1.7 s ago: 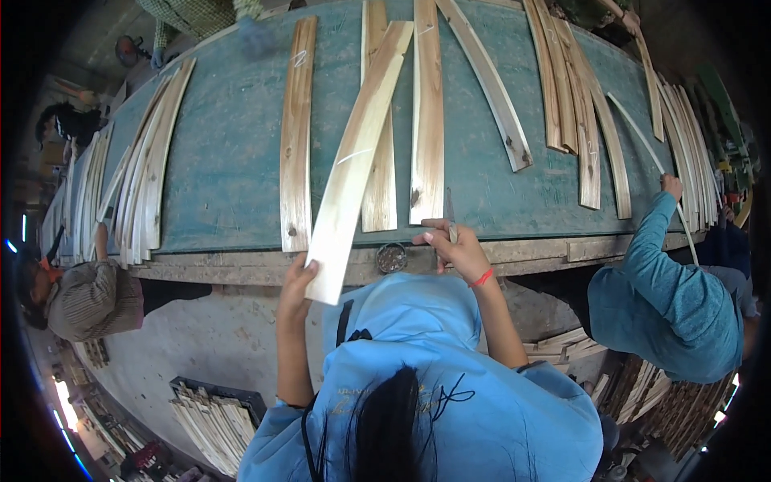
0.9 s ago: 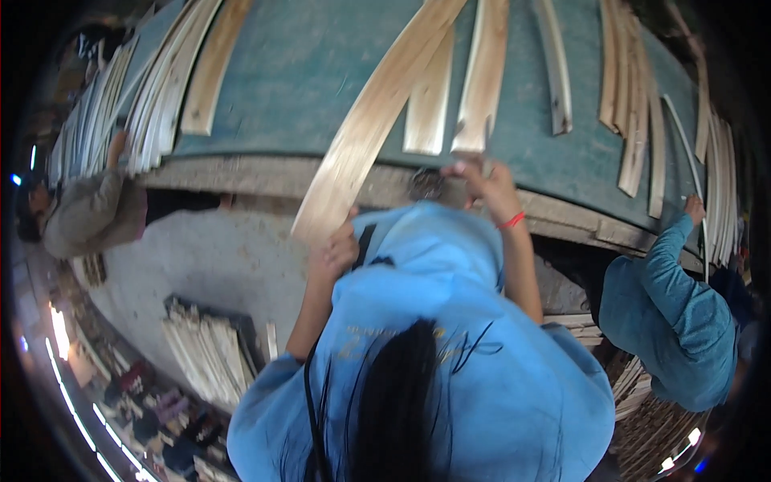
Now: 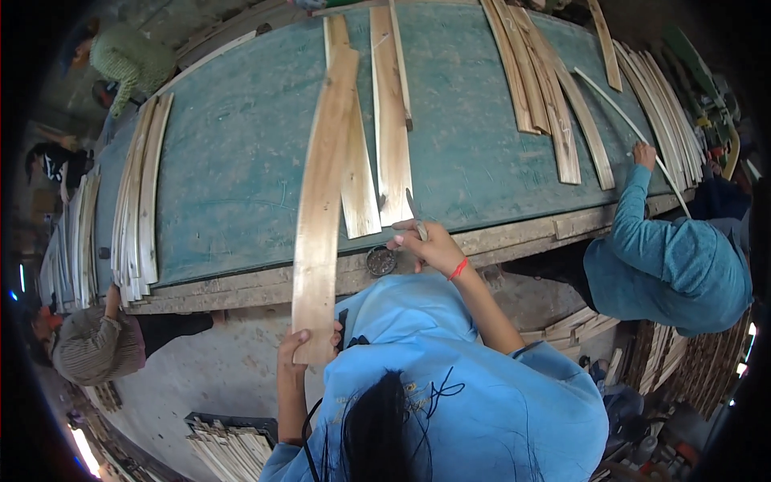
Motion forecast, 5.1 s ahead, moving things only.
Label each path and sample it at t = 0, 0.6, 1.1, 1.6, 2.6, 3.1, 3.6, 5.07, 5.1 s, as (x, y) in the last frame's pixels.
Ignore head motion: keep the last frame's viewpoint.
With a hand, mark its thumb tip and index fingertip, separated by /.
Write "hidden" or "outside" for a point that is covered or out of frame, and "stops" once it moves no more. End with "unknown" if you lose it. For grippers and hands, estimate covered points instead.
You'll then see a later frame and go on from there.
pale wooden slat with chalk slash: (323, 187) (242, 169) (260, 144) (265, 149) (265, 150) (265, 150) (265, 150) (239, 154) (235, 154)
wooden slat marked 5: (354, 151) (354, 151) (354, 151) (354, 151) (326, 167) (294, 198) (292, 200) (298, 143) (300, 142)
small thin knife: (416, 217) (414, 215) (435, 209) (426, 221) (442, 218) (412, 223) (407, 222) hidden hidden
left hand: (305, 330)/(327, 310) (292, 253)/(290, 256) (322, 223)/(284, 213) (339, 233)/(316, 213) (324, 273)/(330, 260) (304, 307)/(320, 301) (302, 307)/(318, 302) (270, 219)/(255, 214) (264, 221)/(246, 217)
right hand: (399, 237)/(398, 229) (400, 236)/(397, 231) (417, 225)/(414, 217) (414, 230)/(411, 223) (421, 233)/(420, 227) (394, 243)/(393, 237) (387, 241)/(388, 237) (329, 255)/(356, 221) (327, 257)/(354, 223)

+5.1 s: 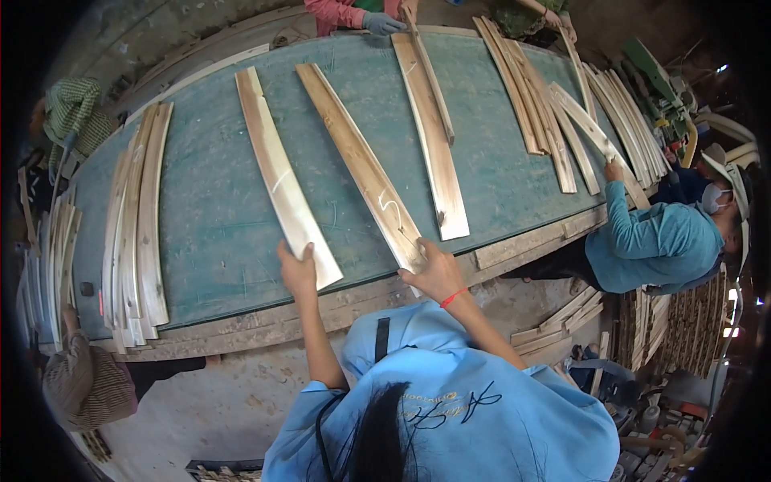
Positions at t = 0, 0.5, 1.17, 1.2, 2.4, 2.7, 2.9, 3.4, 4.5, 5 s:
pale wooden slat with chalk slash: (275, 175) (254, 192) stops
wooden slat marked 5: (359, 164) (338, 179) (298, 171) (298, 172) (286, 168) stops
two-tone wooden slat with end knot: (432, 140) (432, 140) (433, 151) (434, 151) (337, 182) (318, 186) (329, 183) (324, 199) (356, 218) (357, 204)
small thin knife: hidden hidden (429, 182) (429, 180) (396, 252) (418, 239) (416, 241) (418, 243) (421, 250) (413, 255)
left hand: (308, 248)/(284, 245) (374, 255)/(370, 247) (337, 257)/(316, 246) (342, 262)/(322, 251) (358, 280)/(360, 277) (339, 277)/(345, 268) (364, 269)/(354, 264) (331, 276)/(358, 258) (385, 278)/(368, 270) (386, 293)/(374, 281)
right hand: (402, 275)/(421, 241) (385, 281)/(400, 253) (424, 201)/(450, 186) (425, 200)/(450, 186) (380, 268)/(378, 250) (403, 257)/(403, 247) (402, 261)/(403, 253) (402, 264)/(402, 256) (402, 265)/(400, 261) (397, 279)/(393, 278)

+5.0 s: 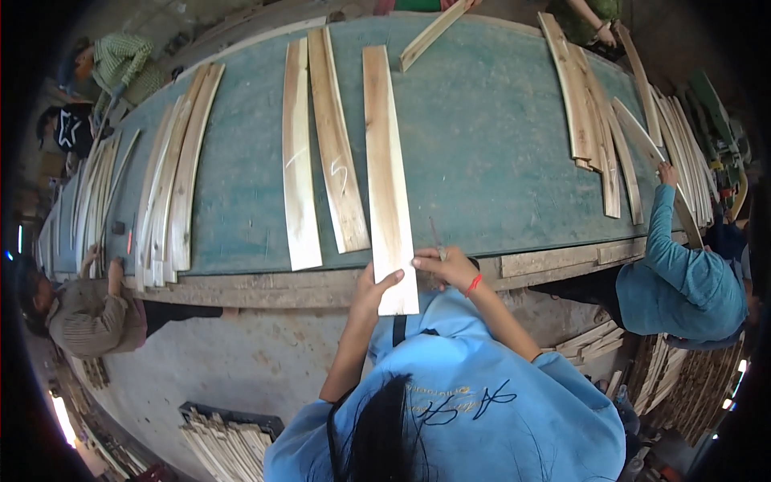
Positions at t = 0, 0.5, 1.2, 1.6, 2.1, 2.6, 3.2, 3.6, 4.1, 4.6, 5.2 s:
wooden slat marked 5: (334, 142) (334, 142) (334, 142) (319, 139) (304, 138) stops
two-tone wooden slat with end knot: (385, 175) (384, 168) (295, 143) (292, 147) (271, 149) stops
wooden slat with dark knots: (573, 90) (573, 90) (573, 90) (573, 90) (573, 90) (573, 90) (575, 85) (568, 148) (524, 176) (510, 177) (514, 171)
small thin knife: (437, 239) (439, 236) (445, 231) (458, 233) (482, 230) (550, 173) (526, 192) (497, 214) (562, 248) (530, 244) (528, 239)
left hand: (402, 271)/(394, 257) (397, 266)/(391, 253) (354, 224)/(309, 210) (344, 235)/(310, 211) (328, 240)/(306, 220) (353, 248)/(347, 238) (387, 231)/(367, 217) (445, 185)/(471, 198) (414, 241)/(442, 242) (399, 255)/(424, 257) (398, 285)/(391, 235)
right hand: (415, 260)/(413, 258) (415, 256)/(412, 252) (421, 252)/(419, 245) (435, 250)/(431, 243) (462, 246)/(458, 241) (538, 172)/(548, 167) (530, 140)/(530, 140) (499, 229)/(498, 228) (539, 249)/(533, 251) (512, 249)/(512, 248) (513, 244)/(514, 240)

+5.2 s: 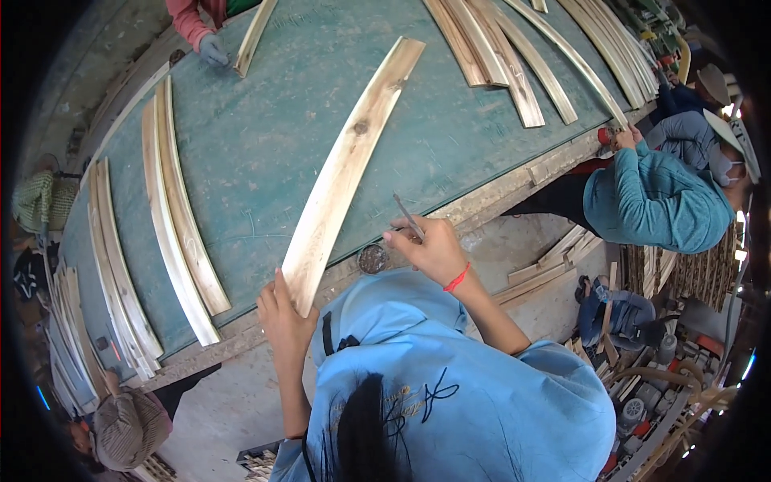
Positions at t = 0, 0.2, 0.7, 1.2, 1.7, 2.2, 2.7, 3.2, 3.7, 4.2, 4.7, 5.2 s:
wooden slat with dark knots: (347, 163) (344, 167) (337, 179) (338, 189) stops
small thin knife: (410, 219) (412, 217) (408, 208) (391, 159) (397, 118) (391, 112) (402, 115) (391, 104) (396, 118) (401, 109) stops
left hand: (307, 310)/(275, 272) (305, 319)/(276, 280) (300, 345)/(293, 307) (304, 350)/(293, 312) (310, 354)/(302, 317) (312, 356)/(305, 320) (312, 356)/(303, 321) (310, 357)/(298, 322) (314, 357)/(304, 321) (313, 357)/(302, 323) (306, 357)/(285, 318) (307, 359)/(289, 321)
right hand: (390, 235)/(397, 225) (392, 234)/(398, 224) (390, 223)/(396, 215) (396, 170)/(404, 164) (400, 126)/(401, 120) (395, 122)/(395, 114) (401, 118)/(402, 112) (402, 109)/(399, 106) (395, 116)/(398, 108) (399, 113)/(398, 113) (403, 115)/(404, 113) (411, 119)/(410, 112)

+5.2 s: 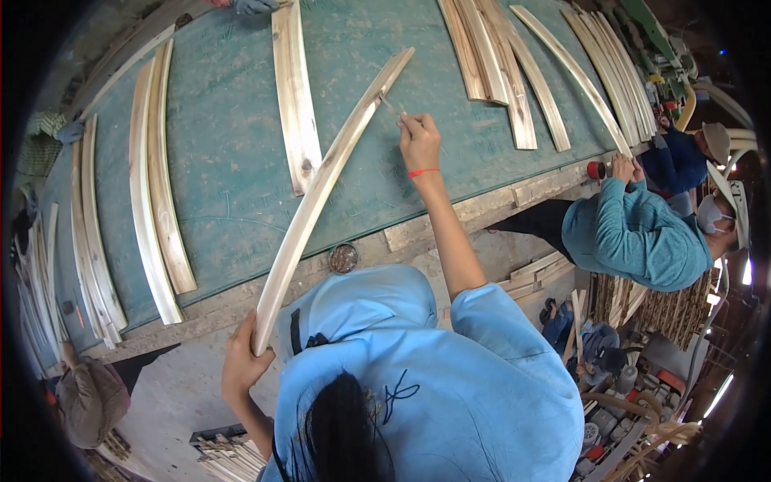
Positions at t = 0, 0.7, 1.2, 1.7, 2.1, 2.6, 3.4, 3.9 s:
left hand: (266, 354)/(251, 312) (268, 355)/(251, 312) (270, 358)/(253, 316) (268, 355)/(244, 310) (261, 346)/(232, 302) (281, 360)/(260, 312) (276, 361)/(253, 311) (268, 358)/(242, 307)
right hand: (403, 122)/(402, 115) (402, 111)/(400, 105) (395, 112)/(393, 105) (390, 119)/(389, 113) (415, 118)/(416, 112) (397, 126)/(395, 123) (410, 121)/(405, 113) (417, 101)/(409, 97)

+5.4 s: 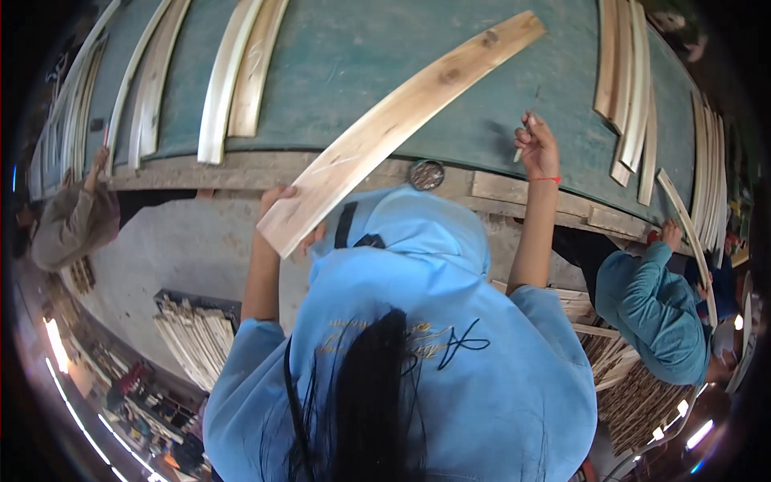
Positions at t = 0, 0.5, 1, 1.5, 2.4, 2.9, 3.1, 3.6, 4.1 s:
wooden slat with dark knots: (392, 120) (400, 110) (432, 95) (422, 95) stops
small thin knife: (528, 124) (501, 132) (497, 172) (492, 180) (460, 92) stops
left hand: (283, 182)/(329, 199) (329, 133)/(369, 158) (361, 176)/(338, 135) (330, 183)/(310, 145) (327, 194)/(318, 144) stops
right hand: (534, 120)/(528, 112) (506, 135)/(500, 125) (500, 178)/(498, 167) (493, 184)/(492, 173) (465, 105)/(465, 98) (464, 107)/(465, 100) (462, 108)/(463, 101) (469, 104)/(467, 101) (476, 106)/(473, 102)

